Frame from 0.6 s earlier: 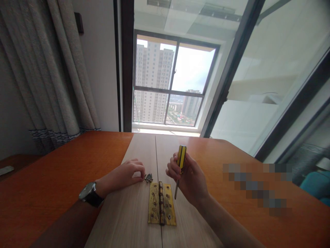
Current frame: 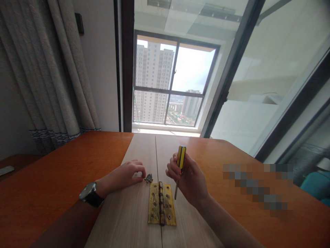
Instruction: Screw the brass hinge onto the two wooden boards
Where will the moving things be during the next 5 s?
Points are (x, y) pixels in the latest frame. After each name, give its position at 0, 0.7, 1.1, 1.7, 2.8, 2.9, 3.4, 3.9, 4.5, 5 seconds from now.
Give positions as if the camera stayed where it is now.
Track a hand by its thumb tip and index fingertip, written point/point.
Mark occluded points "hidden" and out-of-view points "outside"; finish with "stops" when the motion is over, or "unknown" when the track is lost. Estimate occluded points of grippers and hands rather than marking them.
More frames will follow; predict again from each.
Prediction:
left hand: (143, 180)/(143, 181) (144, 180)/(144, 182) (145, 180)/(144, 182) (144, 179)/(145, 180) (144, 181)/(149, 178) (144, 181)/(149, 179) (142, 180)/(151, 177) (141, 177)/(145, 179) stops

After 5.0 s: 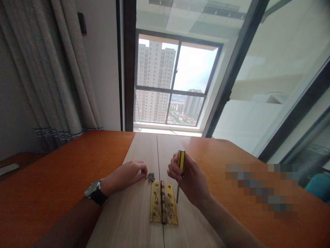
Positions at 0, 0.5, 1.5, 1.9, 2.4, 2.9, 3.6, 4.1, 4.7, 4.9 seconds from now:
yellow and black screwdriver: (180, 170) (180, 171) (182, 170) (184, 177) (184, 180) (186, 181) (179, 192) (178, 194) (175, 195) (174, 195)
left hand: (144, 175)/(145, 179) (144, 175)/(145, 178) (145, 175)/(146, 179) (146, 175)/(147, 178) (146, 174)/(148, 178) (146, 174)/(148, 178) (146, 166)/(152, 163) (148, 166)/(154, 163) (147, 164)/(154, 161) (150, 164)/(155, 161)
right hand: (183, 152)/(177, 162) (183, 152)/(176, 161) (183, 153)/(177, 162) (195, 156)/(186, 171) (194, 160)/(188, 180) (196, 158)/(190, 180) (190, 172)/(173, 188) (180, 169)/(172, 194) (180, 178)/(170, 198) (179, 177)/(166, 200)

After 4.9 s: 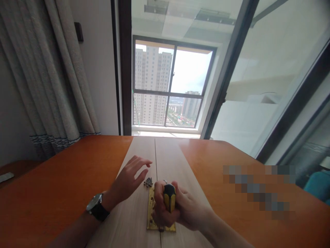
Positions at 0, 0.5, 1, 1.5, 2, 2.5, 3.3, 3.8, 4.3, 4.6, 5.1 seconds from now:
yellow and black screwdriver: (169, 201) (169, 197) (166, 192) (170, 194) (161, 188) (153, 185) (153, 183) (164, 190) (172, 190) (172, 186) (167, 184)
left hand: (147, 169)/(152, 165) (179, 203)/(194, 209) (183, 214)/(178, 195) (171, 196)/(185, 171) (170, 202)/(160, 182) (169, 194)/(155, 188) (166, 182)/(155, 187) unknown
right hand: (174, 182)/(161, 206) (162, 188)/(162, 200) (175, 216)/(158, 192) (169, 197)/(169, 199) (164, 179)/(157, 180) (162, 168)/(160, 169) (160, 176)/(160, 179) (153, 204)/(156, 195) (174, 198)/(156, 188) (161, 192)/(168, 180) (167, 196)/(158, 181)

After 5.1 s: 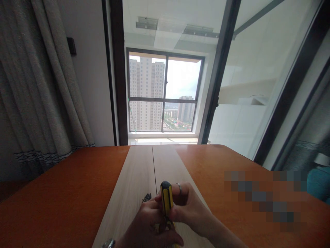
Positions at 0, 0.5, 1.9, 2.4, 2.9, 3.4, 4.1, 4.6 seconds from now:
yellow and black screwdriver: (168, 205) (170, 209) (169, 212) (169, 205) (169, 209) (166, 216) (176, 207) (171, 206)
left hand: outside/(172, 238) (177, 237)/(166, 243) outside/(175, 233) outside/(179, 229) outside/(172, 238) outside/(174, 237) outside/(178, 241) outside/(173, 234)
right hand: (168, 222)/(157, 202) (176, 199)/(156, 194) (174, 213)/(154, 191) (170, 233)/(157, 189) (177, 216)/(159, 207) (174, 221)/(159, 199) (176, 195)/(169, 219) (177, 219)/(161, 203)

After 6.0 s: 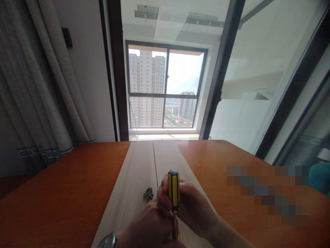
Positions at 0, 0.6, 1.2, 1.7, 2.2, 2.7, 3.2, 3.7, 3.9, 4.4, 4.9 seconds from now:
yellow and black screwdriver: (174, 198) (173, 196) (173, 197) (165, 201) (172, 197) (172, 194) (172, 198) (171, 196) (172, 197) (171, 194) (172, 194)
left hand: outside/(166, 236) (185, 245)/(174, 229) (182, 245)/(173, 234) outside/(170, 236) outside/(170, 240) outside/(170, 233) outside/(168, 244) outside/(170, 236) outside/(173, 234) outside/(167, 243) outside/(168, 245)
right hand: (176, 185)/(166, 194) (190, 215)/(163, 185) (176, 186)/(162, 185) (172, 207)/(161, 189) (175, 186)/(162, 191) (185, 193)/(162, 182) (178, 194)/(160, 177) (181, 192)/(162, 184) (174, 207)/(161, 187) (175, 184)/(159, 182) (171, 193)/(162, 187)

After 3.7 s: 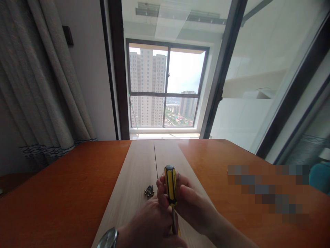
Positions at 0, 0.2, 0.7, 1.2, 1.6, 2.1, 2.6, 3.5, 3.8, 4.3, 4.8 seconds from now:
yellow and black screwdriver: (172, 194) (173, 194) (172, 192) (173, 191) (170, 194) (174, 194) (174, 195) (175, 194) (176, 194) (177, 195) (178, 188)
left hand: outside/(171, 233) outside/(173, 231) outside/(167, 239) outside/(168, 241) outside/(170, 242) outside/(165, 241) outside/(166, 238) outside/(164, 240) outside/(164, 238) outside/(164, 238) (183, 242)/(164, 234)
right hand: (181, 189)/(163, 182) (175, 204)/(162, 185) (175, 182)/(160, 180) (172, 190)/(162, 184) (175, 190)/(161, 174) (180, 180)/(163, 183) (178, 192)/(162, 187) (179, 181)/(163, 182) (182, 180)/(165, 182) (182, 190)/(165, 185) (182, 177)/(165, 182)

